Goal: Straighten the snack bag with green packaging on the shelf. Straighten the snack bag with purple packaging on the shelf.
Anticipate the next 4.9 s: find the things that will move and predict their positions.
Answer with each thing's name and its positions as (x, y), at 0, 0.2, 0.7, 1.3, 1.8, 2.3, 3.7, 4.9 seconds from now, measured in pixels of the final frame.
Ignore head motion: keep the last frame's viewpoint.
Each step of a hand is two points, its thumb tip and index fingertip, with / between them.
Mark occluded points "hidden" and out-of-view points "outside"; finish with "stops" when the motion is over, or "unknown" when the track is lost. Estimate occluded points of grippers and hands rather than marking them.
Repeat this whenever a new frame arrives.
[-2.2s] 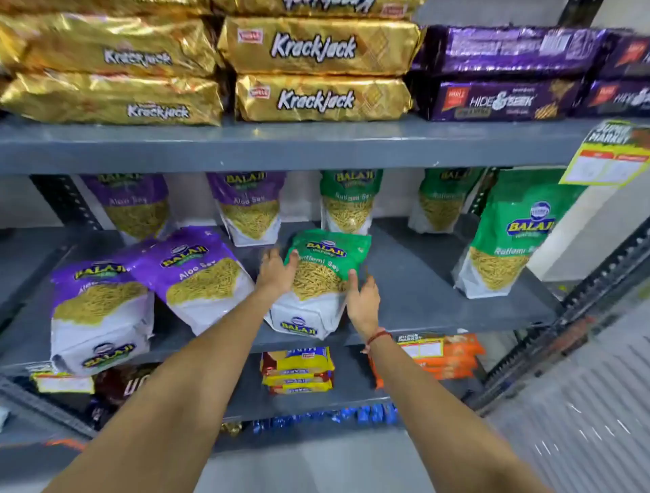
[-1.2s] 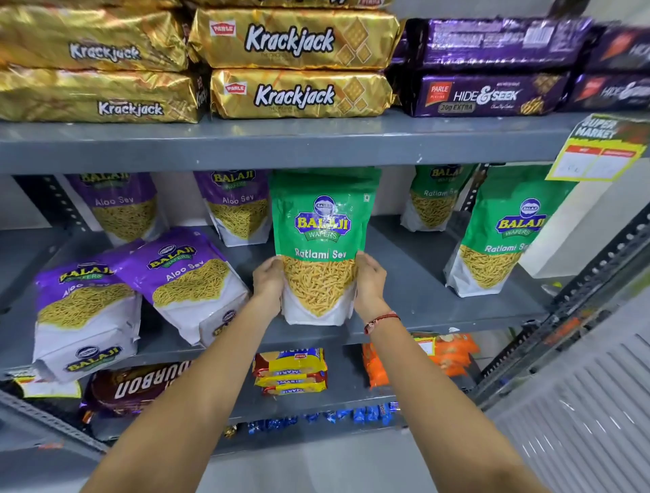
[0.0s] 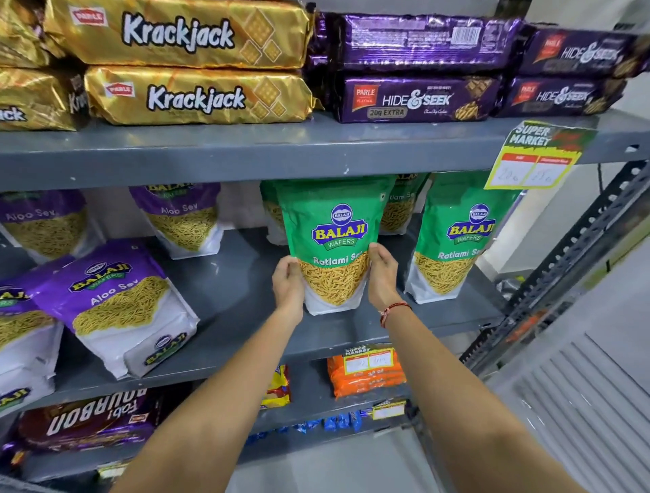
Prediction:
green Balaji Ratlami Sev snack bag: (334, 245) (340, 245) (343, 255) stops
purple Balaji Aloo Sev snack bag: (117, 305) (117, 305) (117, 305) (118, 306) (112, 277) (122, 268) (185, 258) (185, 258)
purple Balaji Aloo Sev snack bag: (22, 341) (22, 341) (22, 341) (22, 341) (22, 341) (22, 341) outside outside
left hand: (294, 262)/(305, 263) (298, 263)/(308, 264) (223, 271)/(229, 265) (122, 326)/(129, 344) (118, 351)/(118, 331) (128, 342)/(126, 318) (26, 311)/outside outside
right hand: (369, 249)/(359, 247) (374, 249)/(365, 247) (340, 288)/(339, 288) (147, 315)/(163, 315) (147, 353)/(174, 316) (156, 341)/(183, 305) (121, 342)/(132, 330) outside/(22, 342)

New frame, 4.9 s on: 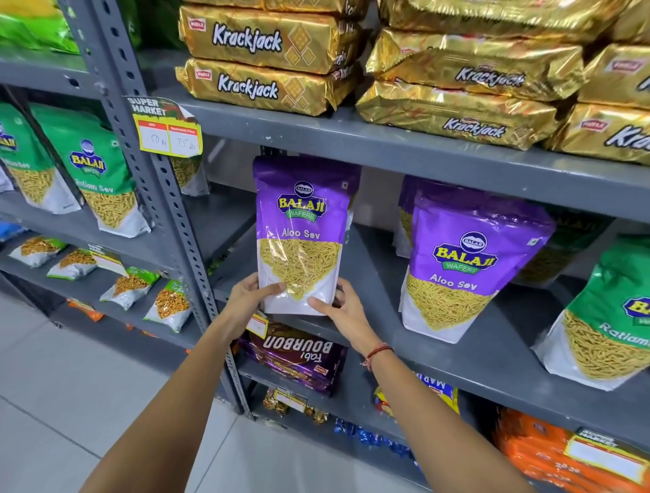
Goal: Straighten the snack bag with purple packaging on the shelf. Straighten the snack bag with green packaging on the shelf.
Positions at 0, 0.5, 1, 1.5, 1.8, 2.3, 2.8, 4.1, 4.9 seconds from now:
purple Balaji Aloo Sev snack bag: (302, 234) (311, 230) (315, 236) (291, 224) (290, 223) stops
left hand: (285, 289)/(285, 275) (297, 286)/(296, 266) (295, 301)/(290, 278) (275, 287)/(269, 264) (274, 286)/(268, 261) (271, 282)/(266, 261) (286, 281)/(275, 277) (398, 315)/(380, 301) (564, 369)/(547, 344)
right hand: (307, 303)/(323, 280) (314, 295)/(337, 270) (320, 304)/(337, 287) (300, 291)/(316, 274) (298, 290)/(314, 274) (295, 287)/(313, 276) (370, 308)/(376, 304) (467, 330)/(481, 324) (602, 361)/(621, 351)

